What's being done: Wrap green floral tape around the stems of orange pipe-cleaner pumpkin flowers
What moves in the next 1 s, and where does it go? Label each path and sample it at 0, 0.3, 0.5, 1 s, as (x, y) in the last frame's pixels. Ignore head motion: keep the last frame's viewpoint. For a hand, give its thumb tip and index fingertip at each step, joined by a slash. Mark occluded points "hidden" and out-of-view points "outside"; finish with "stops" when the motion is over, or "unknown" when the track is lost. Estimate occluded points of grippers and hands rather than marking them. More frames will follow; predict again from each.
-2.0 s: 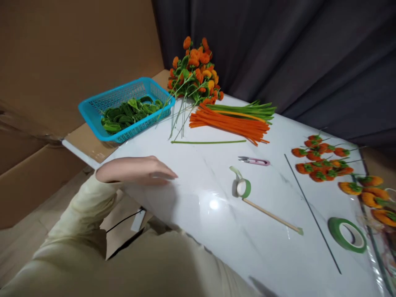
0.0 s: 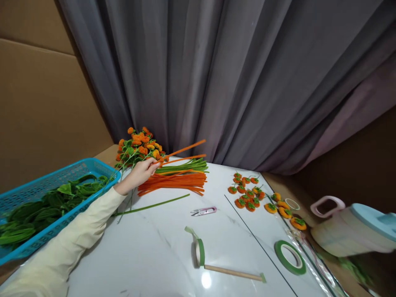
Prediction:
orange pipe cleaner: (183, 159) (209, 214) (216, 271) outside
orange pipe cleaner: (183, 150) (196, 193) (207, 288) outside
left hand: (161, 163)/(155, 170) (169, 206)/(165, 214) (168, 259)/(157, 270) (186, 279)/(179, 281)

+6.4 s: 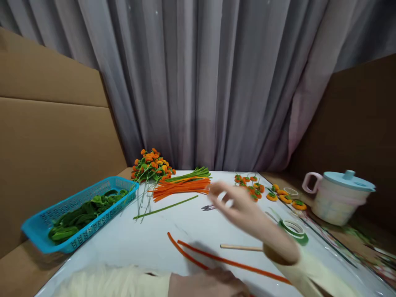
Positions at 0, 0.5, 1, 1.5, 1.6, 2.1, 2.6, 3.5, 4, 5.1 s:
orange pipe cleaner: (232, 263) (221, 258) (281, 231) (243, 276) (244, 279) (253, 292) (251, 289) (249, 288) (250, 289) outside
orange pipe cleaner: (197, 262) (186, 256) (187, 251) (200, 228) (196, 236) (202, 220) (202, 225) (123, 250) stops
left hand: outside outside/(218, 282) (221, 276)/(218, 274) (202, 232)/(205, 233) (207, 236)/(206, 236) (204, 224)/(203, 233) (205, 225)/(206, 233) (204, 225)/(204, 235) (203, 225)/(204, 236) (203, 228)/(202, 240)

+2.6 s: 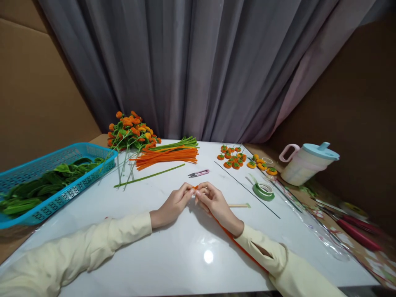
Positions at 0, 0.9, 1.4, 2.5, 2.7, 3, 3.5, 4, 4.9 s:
orange pipe cleaner: (191, 190) (103, 218) (102, 219) (101, 220) (100, 221) stops
left hand: (194, 190)/(194, 197) (192, 190)/(191, 199) (192, 190)/(192, 199) (192, 192)/(190, 203) stops
right hand: (195, 189)/(197, 191) (193, 192)/(192, 190) (194, 191)/(189, 189) (196, 196)/(188, 197) (199, 198)/(187, 193) (196, 195)/(193, 181) (198, 201)/(187, 192) (194, 193)/(197, 181) (194, 193)/(200, 186)

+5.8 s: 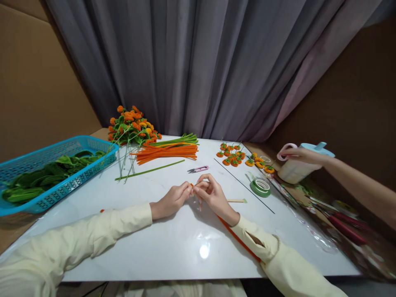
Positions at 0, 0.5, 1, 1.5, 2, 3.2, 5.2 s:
orange pipe cleaner: (231, 233) (231, 233) (225, 228) (224, 227) (222, 227) (228, 223) (199, 198)
orange pipe cleaner: (102, 210) (101, 210) (100, 210) (99, 209) (99, 210) (98, 208) (107, 181)
left hand: (191, 188)/(189, 196) (192, 187)/(188, 196) (191, 187)/(189, 196) (191, 187)/(189, 195) (191, 187)/(189, 195) (187, 184)/(190, 182) (174, 177)/(176, 183)
right hand: (194, 187)/(200, 183) (194, 187)/(199, 184) (193, 187)/(199, 184) (193, 186)/(198, 184) (193, 186)/(196, 182) (190, 181)/(192, 176) (188, 142)/(190, 139)

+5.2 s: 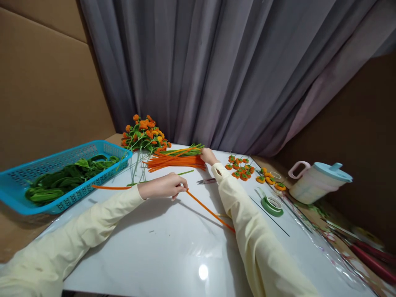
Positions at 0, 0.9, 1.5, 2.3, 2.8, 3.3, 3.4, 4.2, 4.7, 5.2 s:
orange pipe cleaner: (212, 213) (207, 227) (208, 230) (212, 230) (213, 230) (218, 235) (218, 235) (212, 240) (217, 242) (237, 252)
orange pipe cleaner: (124, 188) (124, 187) (125, 188) (129, 186) (131, 186) (136, 181) (137, 180) (137, 180) (140, 183) (132, 197)
yellow-orange pipe cleaner: (183, 155) (380, 208) outside outside hidden hidden hidden (210, 162) stops
orange pipe cleaner: hidden hidden hidden hidden hidden hidden (174, 162) (392, 204) outside hidden
left hand: (187, 189)/(188, 195) (186, 193)/(186, 198) (186, 194)/(186, 199) (189, 192)/(188, 197) (186, 194)/(186, 200) (179, 199)/(180, 206) (179, 199)/(179, 206) (181, 199)/(179, 205) (187, 200)/(183, 205) (197, 195)/(197, 200)
right hand: (198, 153)/(199, 150) (300, 156)/(303, 156) (307, 164)/(313, 167) (348, 188)/(374, 166) unknown

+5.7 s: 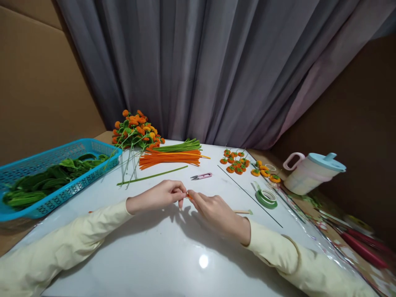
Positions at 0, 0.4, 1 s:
orange pipe cleaner: (191, 198) (192, 204) (195, 208)
orange pipe cleaner: (91, 212) (113, 203) (136, 197)
left hand: (189, 195)/(186, 199) (188, 199)/(186, 205) (188, 206)/(187, 214)
right hand: (197, 203)/(189, 199) (189, 207)/(188, 207) (189, 214)/(193, 217)

